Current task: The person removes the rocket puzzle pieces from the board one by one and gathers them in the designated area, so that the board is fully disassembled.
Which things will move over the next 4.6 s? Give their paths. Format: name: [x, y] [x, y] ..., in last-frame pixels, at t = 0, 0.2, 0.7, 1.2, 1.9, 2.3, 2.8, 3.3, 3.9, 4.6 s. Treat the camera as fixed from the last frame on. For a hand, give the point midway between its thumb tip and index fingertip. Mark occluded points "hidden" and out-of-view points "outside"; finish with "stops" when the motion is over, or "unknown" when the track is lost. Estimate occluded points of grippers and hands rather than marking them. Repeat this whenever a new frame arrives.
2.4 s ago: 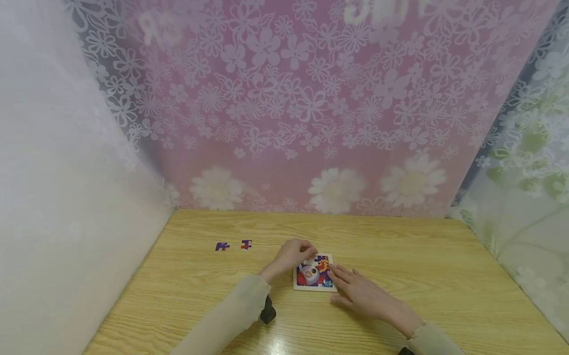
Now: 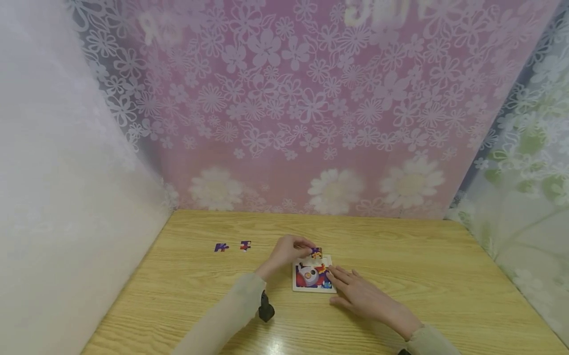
purple and orange puzzle piece: [317, 253] [313, 253] [298, 249] [277, 241] [269, 243] stops
left hand: [319, 248] [316, 247] [300, 244] [281, 237] [273, 239] [275, 243] [275, 234] [290, 240] [306, 253] [310, 257]
right hand: [334, 284] [334, 284] [333, 285] [334, 284] [333, 285] [333, 285] [334, 284] [333, 281] [319, 291] [316, 292]

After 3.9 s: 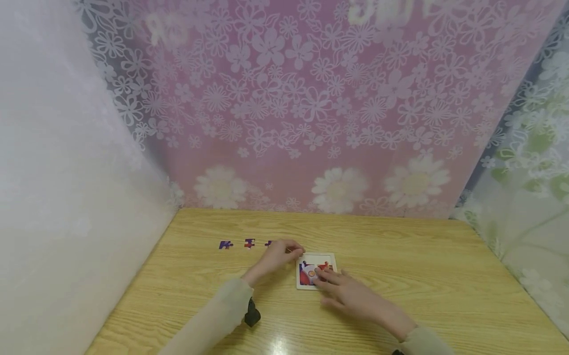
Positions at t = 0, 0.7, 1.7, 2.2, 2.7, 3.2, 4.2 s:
purple, white and red puzzle piece: [305, 268] [305, 268] [305, 267] [307, 267] [307, 263] [291, 260] [237, 258]
left hand: [310, 251] [313, 255] [314, 258] [313, 261] [312, 256] [296, 253] [245, 250]

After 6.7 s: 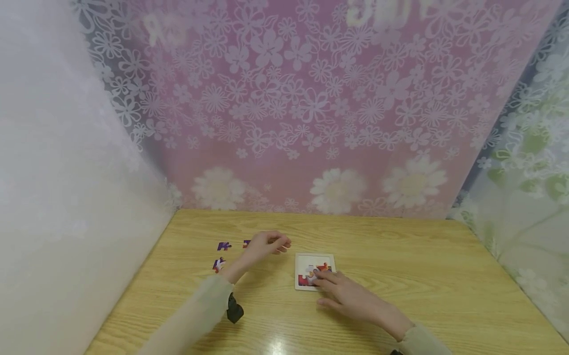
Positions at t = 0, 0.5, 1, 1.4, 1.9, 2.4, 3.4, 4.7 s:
white puzzle piece with rocket window: [315, 269] [315, 269] [315, 269] [315, 269] [315, 269] [315, 269] [314, 262] [275, 260]
left hand: [294, 241] [312, 252] [317, 258] [319, 258] [321, 258] [319, 263] [316, 257] [277, 254]

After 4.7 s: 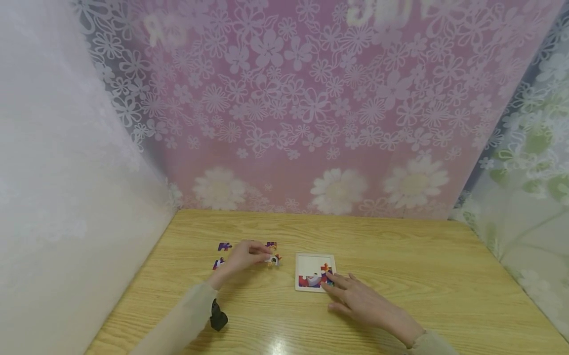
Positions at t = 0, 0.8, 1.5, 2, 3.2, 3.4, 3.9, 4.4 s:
white puzzle piece with rocket window: [275, 260] [249, 264] stops
left hand: [277, 255] [253, 256] [251, 259] [254, 245] [301, 235] [309, 238] [324, 250] [330, 256]

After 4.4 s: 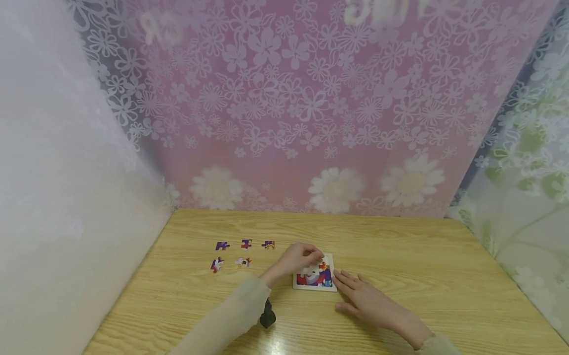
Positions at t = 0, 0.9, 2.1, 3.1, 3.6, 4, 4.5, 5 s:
purple puzzle piece with orange tip: [325, 270] [325, 269] [325, 269] [314, 259] [293, 253] [279, 255] [271, 261] [269, 262]
left hand: [328, 255] [331, 255] [332, 261] [319, 251] [298, 246] [284, 247] [278, 253] [278, 257]

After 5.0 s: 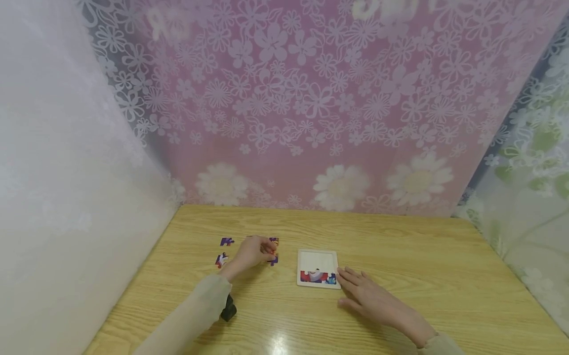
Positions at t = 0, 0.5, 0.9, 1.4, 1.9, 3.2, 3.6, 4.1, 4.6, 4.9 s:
red corner puzzle piece: [306, 276] [306, 276] [306, 276] [306, 276] [306, 276] [306, 276] [306, 277] [306, 276] [303, 266] [296, 265]
left hand: [282, 253] [283, 243] [292, 246] [306, 254] [310, 260] [315, 268] [316, 270] [314, 270] [309, 259] [302, 257]

